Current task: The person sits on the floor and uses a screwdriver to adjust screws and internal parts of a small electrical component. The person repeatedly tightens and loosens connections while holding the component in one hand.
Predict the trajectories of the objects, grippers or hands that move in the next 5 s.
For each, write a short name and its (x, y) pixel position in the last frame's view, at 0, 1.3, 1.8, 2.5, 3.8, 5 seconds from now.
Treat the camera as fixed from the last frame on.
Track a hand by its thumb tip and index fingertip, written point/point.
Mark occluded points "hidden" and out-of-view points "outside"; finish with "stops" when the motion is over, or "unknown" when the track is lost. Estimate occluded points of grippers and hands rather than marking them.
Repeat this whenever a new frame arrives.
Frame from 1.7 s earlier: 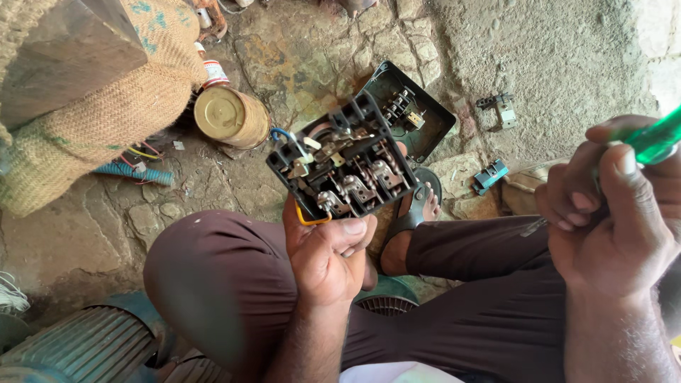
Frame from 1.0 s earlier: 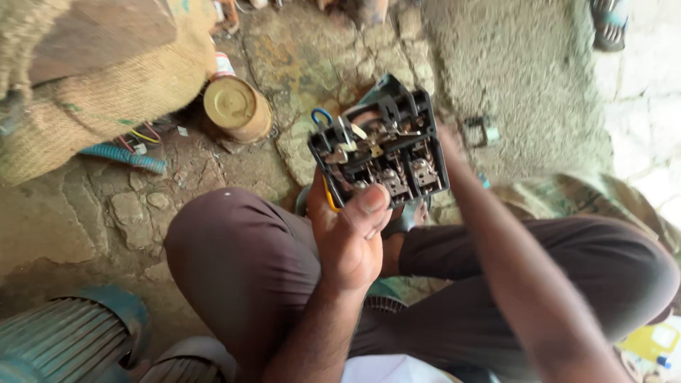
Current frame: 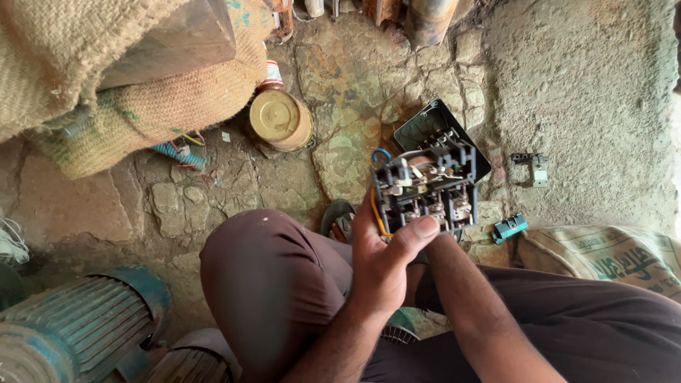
black electrical contactor with blue and yellow wires: (426, 191) (415, 203) (435, 209) (445, 215) (441, 223) (454, 232)
green-handled screwdriver: hidden (577, 135) (540, 211) (536, 229) (563, 257) (575, 265)
left hand: (426, 224)/(421, 173) (423, 240)/(415, 174) (455, 245)/(441, 191) (468, 257)/(445, 203) (452, 266)/(440, 196) (468, 274)/(455, 221)
right hand: (400, 177)/(401, 179) (525, 122)/(534, 116) (490, 202)/(495, 185) (507, 208)/(503, 192) (502, 228)/(506, 219) (508, 245)/(524, 224)

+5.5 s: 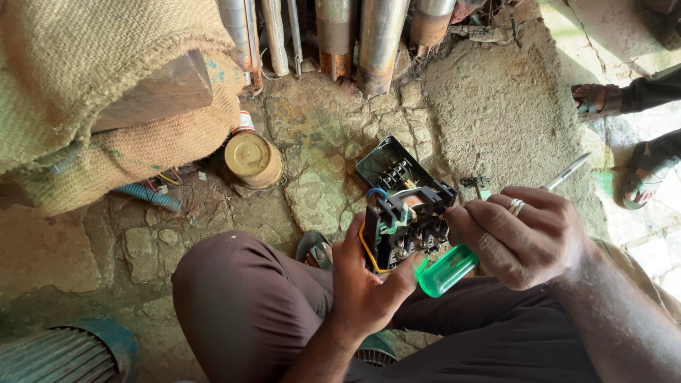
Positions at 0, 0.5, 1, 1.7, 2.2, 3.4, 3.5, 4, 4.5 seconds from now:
black electrical contactor with blue and yellow wires: (405, 224) (408, 228) (407, 228) (411, 229) (412, 230) (407, 225) (406, 227) (384, 212) (382, 210)
green-handled screwdriver: (492, 238) (494, 236) (491, 233) (494, 240) (497, 233) (549, 193) (565, 185) (611, 181) (589, 228)
left hand: (418, 257)/(404, 214) (424, 263)/(407, 223) (426, 266)/(404, 224) (428, 274)/(409, 220) (431, 271)/(409, 225) (412, 259)/(406, 206) (412, 261)/(405, 206) (392, 241)/(379, 192) (393, 238)/(376, 191)
right hand: (453, 225)/(455, 209) (450, 232)/(464, 208) (445, 224)/(455, 203) (449, 223)/(458, 207) (448, 243)/(459, 203) (509, 187)/(497, 187) (532, 180)/(516, 177) (648, 202)/(596, 184) (582, 262)/(586, 210)

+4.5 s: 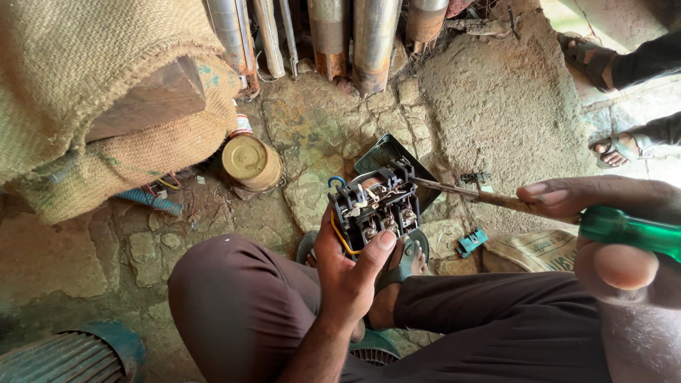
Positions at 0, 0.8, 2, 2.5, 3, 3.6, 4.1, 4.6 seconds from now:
black electrical contactor with blue and yellow wires: (375, 209) (382, 211) (368, 199) (361, 194) (375, 202) (369, 207) (360, 201) (338, 181)
green-handled screwdriver: (583, 220) (575, 221) (592, 258) (463, 245) (471, 211) (476, 184) (325, 182) (275, 192)
left hand: (386, 235)/(369, 189) (397, 240)/(379, 195) (361, 221)/(360, 208) (351, 215)/(349, 205) (372, 225)/(369, 196) (367, 236)/(364, 191) (363, 224)/(363, 188) (333, 200)/(342, 163)
right hand: (577, 255)/(580, 202) (578, 252)/(571, 200) (534, 260)/(528, 265) (446, 234)/(445, 236) (432, 234)/(420, 201) (445, 177)/(427, 161) (308, 191)/(313, 180) (256, 194)/(247, 189)

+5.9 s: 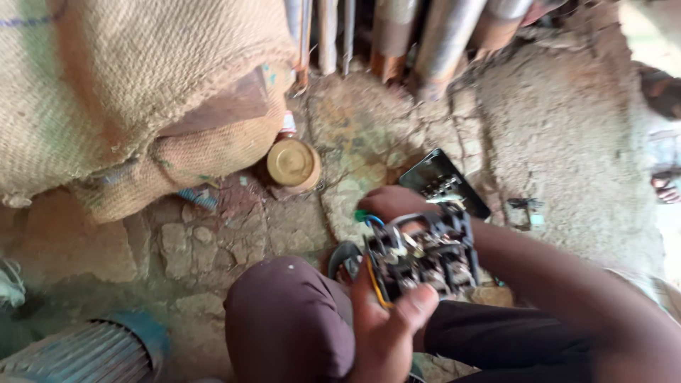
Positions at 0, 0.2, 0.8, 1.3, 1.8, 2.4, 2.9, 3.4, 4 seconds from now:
black electrical contactor with blue and yellow wires: (421, 256) (446, 253) (469, 250) (476, 259) (477, 252) (473, 247) (471, 244) (468, 231) (474, 242)
green-handled screwdriver: (369, 215) (483, 194) (575, 289) (549, 294) (553, 289) (549, 277) (547, 275) (536, 265) (570, 273)
left hand: (424, 291)/(411, 238) (447, 285)/(438, 230) (475, 280)/(461, 230) (506, 295)/(489, 244) (495, 275)/(433, 215) (529, 290)/(514, 240) (531, 286)/(516, 238) (526, 258)/(501, 225) (468, 247)/(454, 221)
right hand: (371, 228)/(363, 213) (468, 211)/(461, 190) (527, 284)/(514, 277) (506, 281)/(503, 281) (508, 278)/(505, 277) (506, 270)/(495, 264) (503, 269)/(495, 259) (503, 259)/(498, 248) (528, 262)/(522, 252)

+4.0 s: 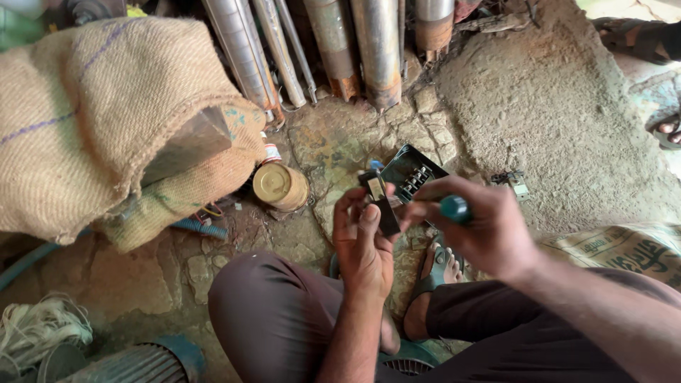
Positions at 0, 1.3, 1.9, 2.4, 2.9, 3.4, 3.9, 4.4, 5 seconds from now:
black electrical contactor with blue and yellow wires: (380, 204) (425, 243) (425, 242) (423, 238) (423, 232) (395, 228) (408, 230) (414, 233) (416, 233)
green-handled screwdriver: (458, 213) (472, 245) (478, 242) (475, 245) (486, 210) (495, 191) (531, 199) (553, 233) (535, 235)
left hand: (372, 209)/(363, 191) (393, 234)/(414, 206) (393, 234)/(415, 206) (390, 231)/(405, 204) (382, 227)/(416, 199) (367, 210)/(411, 195) (369, 222)/(417, 204) (381, 229)/(396, 200) (381, 230)/(399, 201)
right hand: (422, 211)/(417, 204) (437, 247)/(426, 220) (440, 244)/(426, 218) (433, 249)/(419, 227) (465, 201)/(458, 174) (475, 196)/(515, 157) (585, 229)/(571, 201) (600, 252)/(604, 231) (580, 255)/(588, 234)

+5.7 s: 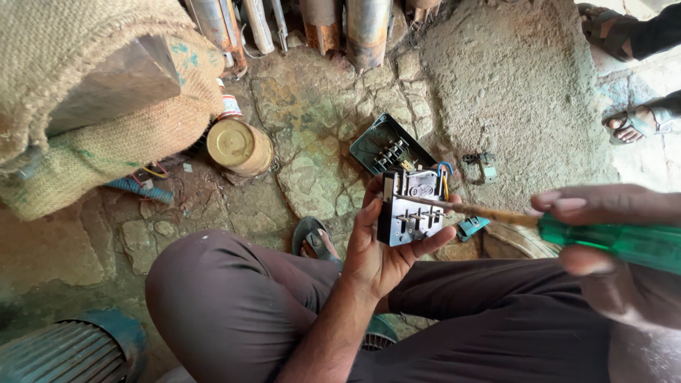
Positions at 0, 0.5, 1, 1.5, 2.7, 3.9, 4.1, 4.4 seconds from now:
green-handled screwdriver: (545, 224) (533, 218) (545, 226) (549, 213) (544, 219) (546, 214) (535, 214) (536, 215)
right hand: (569, 256)/(573, 207) (589, 250)/(631, 198) (565, 286)/(666, 221) (582, 250)/outside (649, 227)/(566, 211) (588, 217)/(601, 179) (550, 231)/(541, 193) (581, 237)/(599, 222)

